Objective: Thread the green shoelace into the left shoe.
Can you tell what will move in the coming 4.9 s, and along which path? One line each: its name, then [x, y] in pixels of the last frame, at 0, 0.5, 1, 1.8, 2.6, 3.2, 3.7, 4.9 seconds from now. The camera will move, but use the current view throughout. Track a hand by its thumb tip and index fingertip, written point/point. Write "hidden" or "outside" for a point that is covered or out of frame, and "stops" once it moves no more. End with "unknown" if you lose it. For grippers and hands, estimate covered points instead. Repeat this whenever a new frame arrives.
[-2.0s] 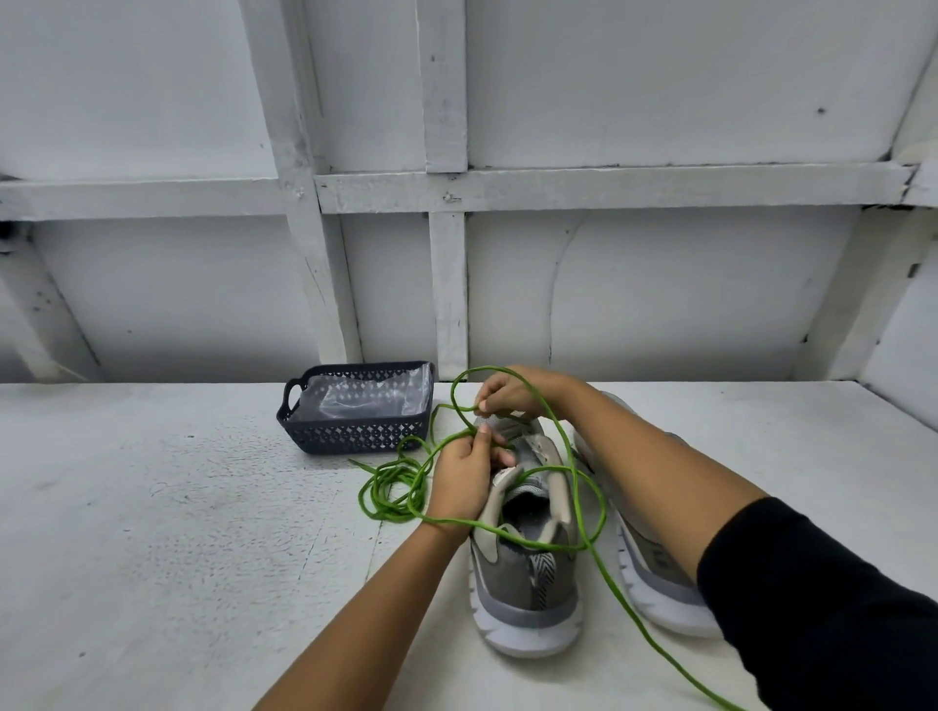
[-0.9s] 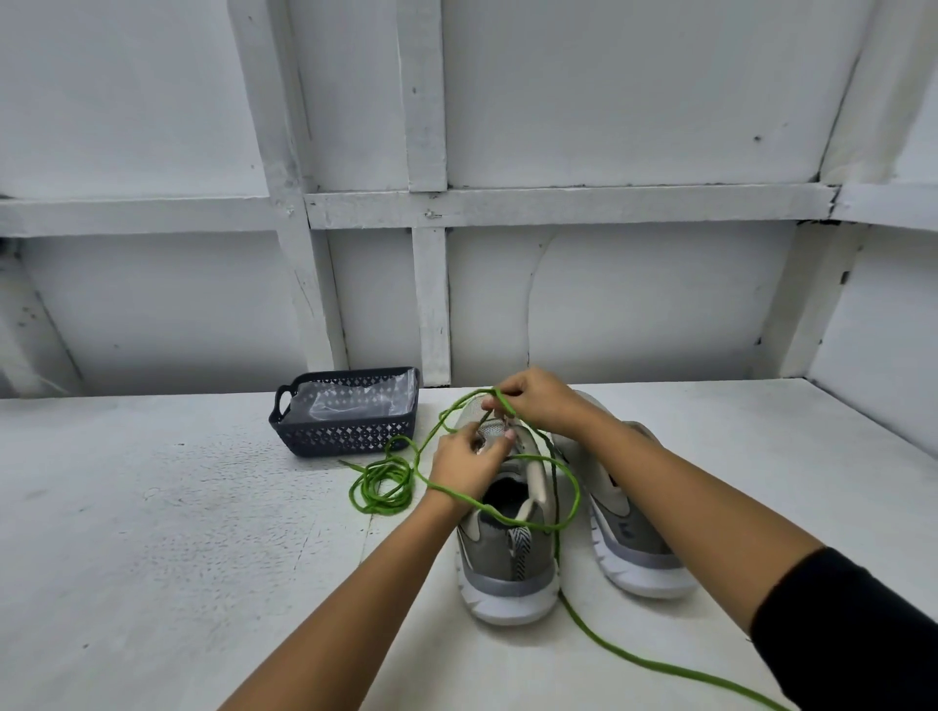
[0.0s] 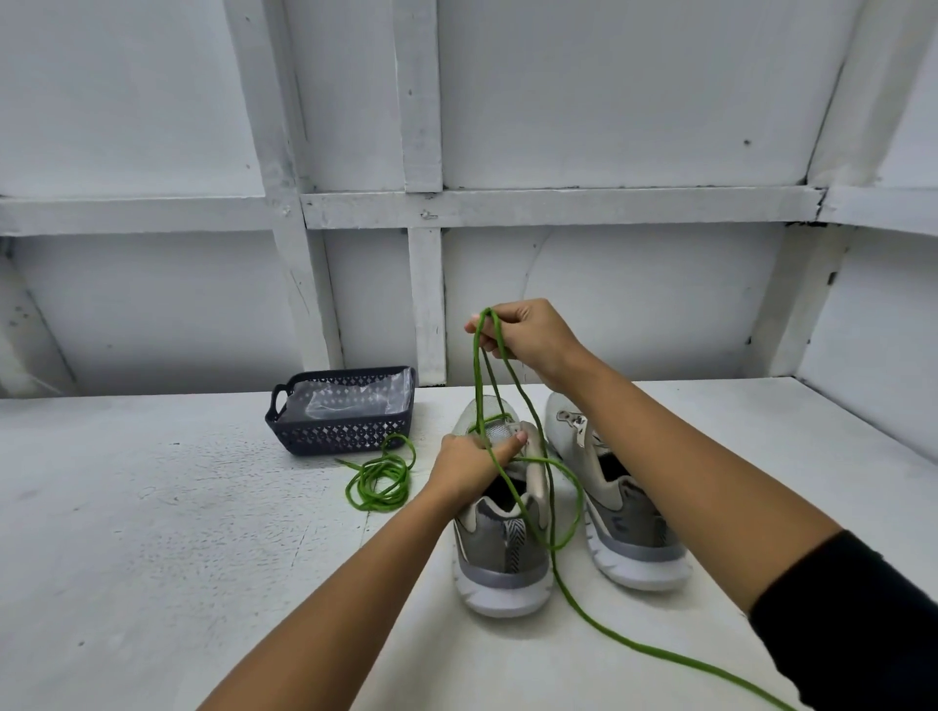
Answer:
green shoelace: [531, 410] [519, 415] [439, 404] [466, 410] [436, 426] [480, 414] [485, 422] [511, 413]
left hand: [525, 429]/[494, 468] [516, 363]/[533, 375] [390, 503]/[385, 509] [482, 344]/[481, 358] [459, 279]/[492, 283] [488, 333]/[512, 333] [492, 330]/[507, 363] [500, 434]/[508, 432]
right hand: [477, 317]/[466, 328] [475, 333]/[469, 344] [515, 315]/[504, 327] [484, 336]/[471, 340] [432, 393]/[409, 387] [536, 338]/[521, 339] [517, 365]/[505, 375] [525, 412]/[517, 421]

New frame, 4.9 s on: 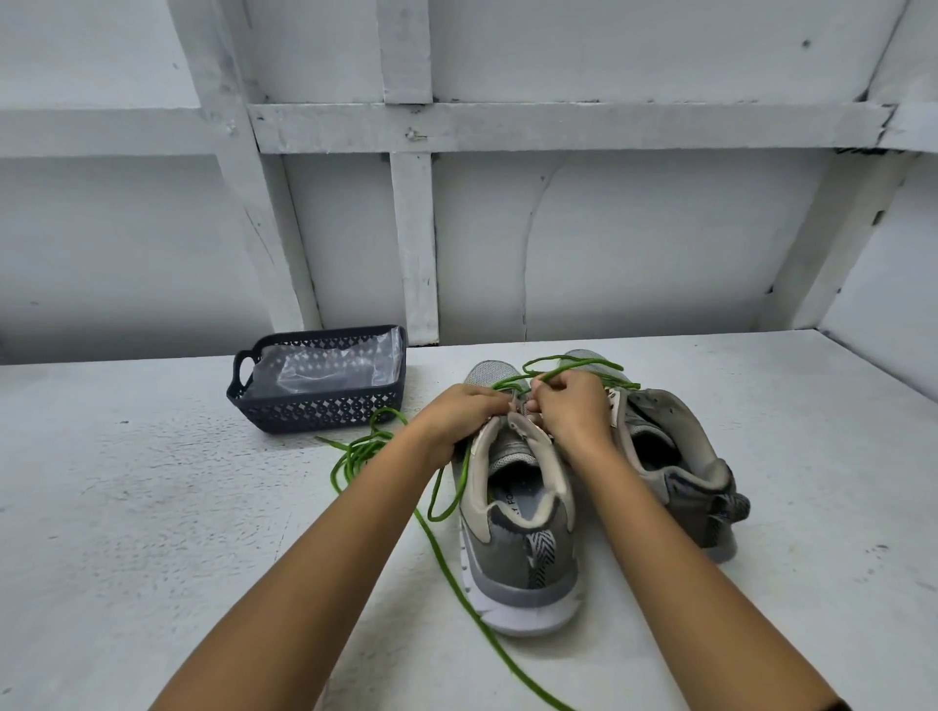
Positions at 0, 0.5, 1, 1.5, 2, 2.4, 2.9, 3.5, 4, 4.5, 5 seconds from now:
green shoelace: [520, 381] [520, 379] [521, 378] [515, 384] [508, 395] [482, 419] [450, 464] [448, 462] [456, 472] [450, 461] [445, 436]
left hand: [509, 408]/[518, 404] [502, 402]/[520, 402] [504, 416]/[518, 402] [505, 410]/[515, 411] [475, 355]/[488, 367] [412, 314]/[417, 329] [505, 397]/[498, 406] [486, 373]/[474, 422] [506, 404]/[499, 408] [530, 446]/[526, 452] [462, 398]/[462, 404]
right hand: [536, 379]/[527, 390] [536, 382]/[532, 399] [535, 380]/[534, 397] [523, 371]/[515, 416] [545, 425]/[545, 448] [543, 425]/[549, 450] [544, 425]/[549, 452] [541, 418]/[545, 448] [547, 427]/[555, 451] [553, 419]/[544, 417] [534, 425]/[523, 435]

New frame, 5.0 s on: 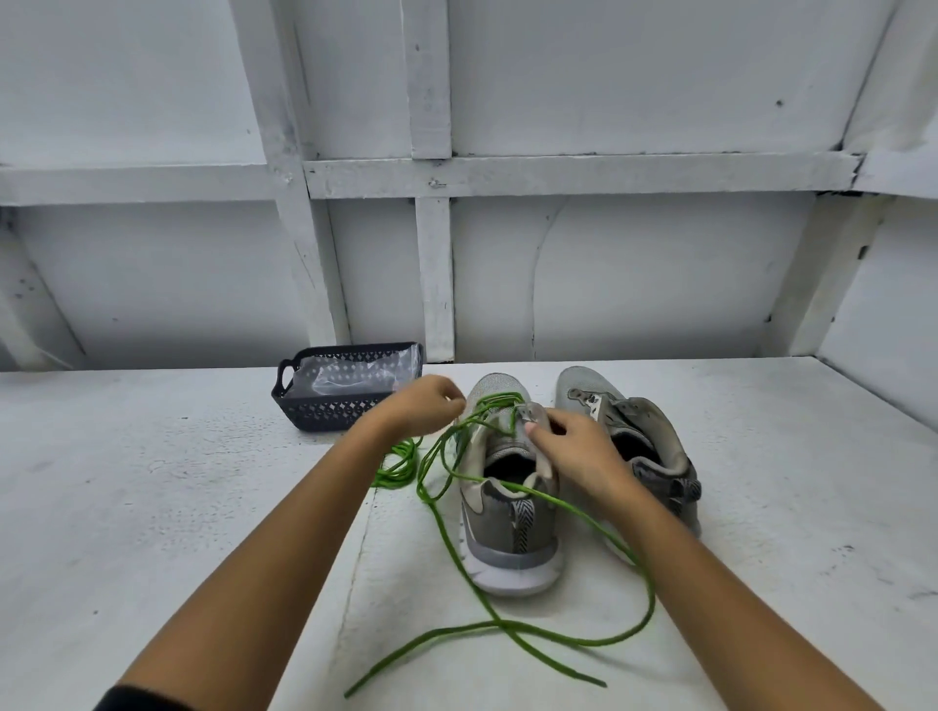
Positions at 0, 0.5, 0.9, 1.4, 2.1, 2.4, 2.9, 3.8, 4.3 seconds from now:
green shoelace: [451, 432] [454, 434] [459, 434] [486, 400] [498, 401] [488, 402] [480, 402] [465, 393] [493, 398]
left hand: [466, 400]/[467, 407] [473, 362]/[466, 372] [477, 240]/[499, 235] [464, 316]/[487, 310] [474, 371]/[491, 380] [460, 387]/[466, 386] [461, 407]/[460, 400] [481, 385]/[479, 430] [475, 416]/[490, 421]
right hand: [526, 423]/[518, 432] [535, 350]/[521, 362] [437, 379]/[440, 406] [506, 307]/[495, 310] [481, 330]/[477, 344] [484, 355]/[484, 367] [497, 415]/[483, 412] [496, 412]/[499, 420] [550, 319]/[540, 321]

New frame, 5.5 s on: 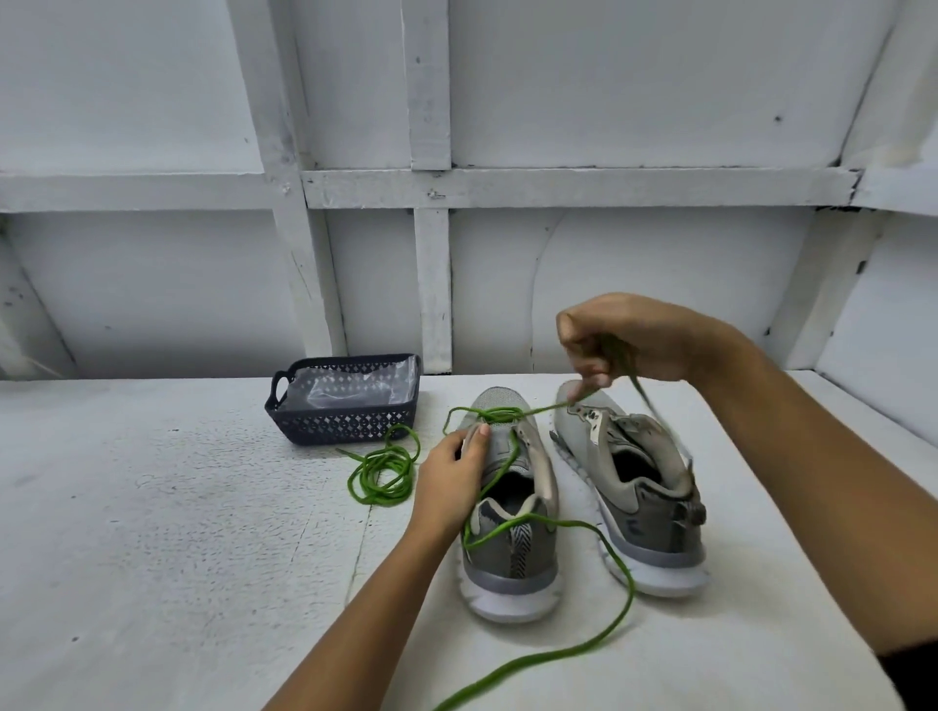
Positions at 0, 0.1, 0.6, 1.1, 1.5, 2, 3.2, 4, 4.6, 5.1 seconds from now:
green shoelace: [506, 415] [507, 417] [493, 416] [519, 438] [517, 422] [555, 383] [534, 416] [517, 415] [514, 407] [512, 408]
left hand: [482, 421]/[488, 438] [482, 421]/[488, 437] [481, 421]/[485, 452] [479, 419]/[482, 443] [504, 383]/[519, 398] [583, 408]/[577, 403] [478, 297]/[486, 331] [510, 386]/[503, 415] [495, 433]/[506, 429] [498, 431]/[509, 429]
right hand: [551, 338]/[579, 348] [525, 361]/[540, 386] [506, 410]/[505, 419] [543, 444]/[548, 457] [532, 297]/[536, 306] [538, 285]/[536, 273] [512, 348]/[509, 358] [547, 393]/[535, 379] [528, 408]/[527, 399] [516, 415]/[518, 417]

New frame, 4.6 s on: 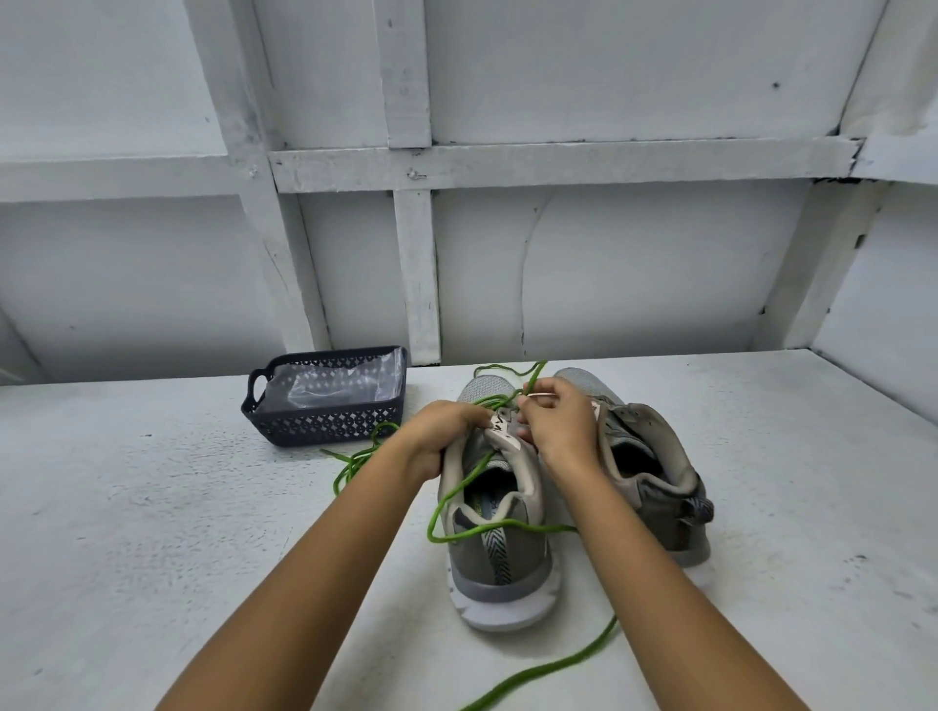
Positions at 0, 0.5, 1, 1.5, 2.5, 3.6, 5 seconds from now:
green shoelace: [506, 400] [504, 401] [511, 405] [503, 409] [498, 463] [470, 486] [531, 454]
left hand: [487, 428]/[498, 423] [490, 426]/[501, 424] [493, 426]/[505, 428] [478, 415]/[486, 418] [499, 416]/[496, 420] [502, 425]/[488, 415] [497, 417]/[471, 428]
right hand: [520, 400]/[520, 391] [508, 408]/[511, 411] [520, 418]/[512, 423] [521, 439]/[524, 458] [527, 445]/[531, 465] [528, 443]/[535, 465] [551, 392]/[539, 405]

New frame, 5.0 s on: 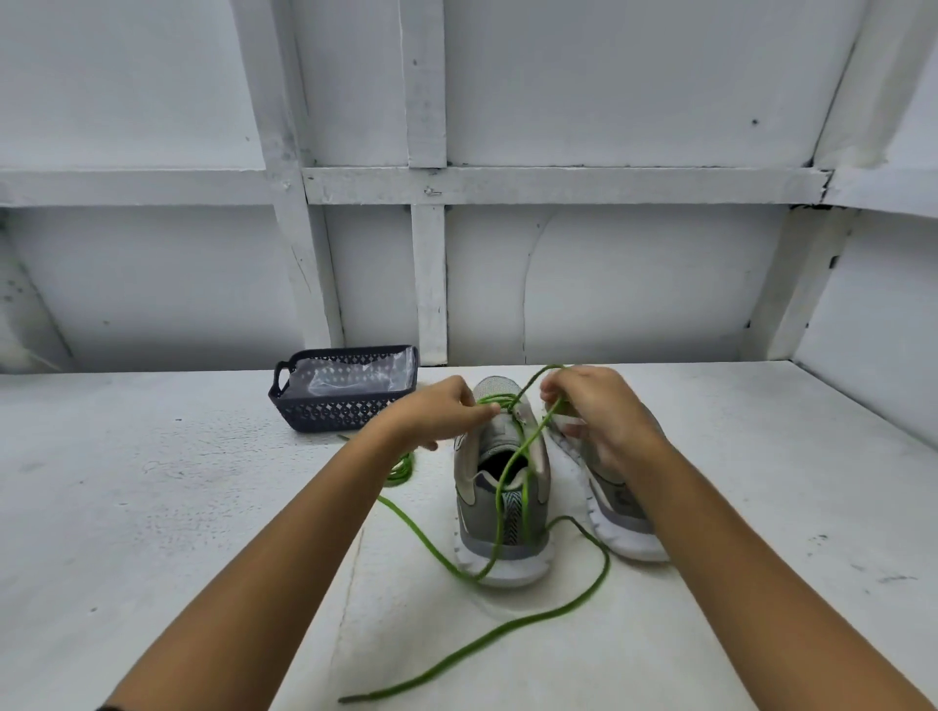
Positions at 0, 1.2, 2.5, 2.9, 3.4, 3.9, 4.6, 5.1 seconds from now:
green shoelace: [531, 432] [510, 401] [503, 400] [493, 401] [464, 386] [474, 398] [492, 398] [501, 407]
left hand: [501, 402]/[478, 413] [463, 294]/[477, 278] [473, 372]/[489, 372] [462, 386]/[466, 381] [468, 408]/[471, 402] [477, 409]/[482, 406] [468, 413]/[479, 413] [469, 409]/[480, 423]
right hand: [549, 379]/[538, 389] [483, 345]/[483, 400] [471, 318]/[465, 326] [480, 361]/[500, 388] [491, 415]/[501, 417] [491, 416]/[491, 422] [510, 372]/[506, 380] [516, 386]/[517, 406]

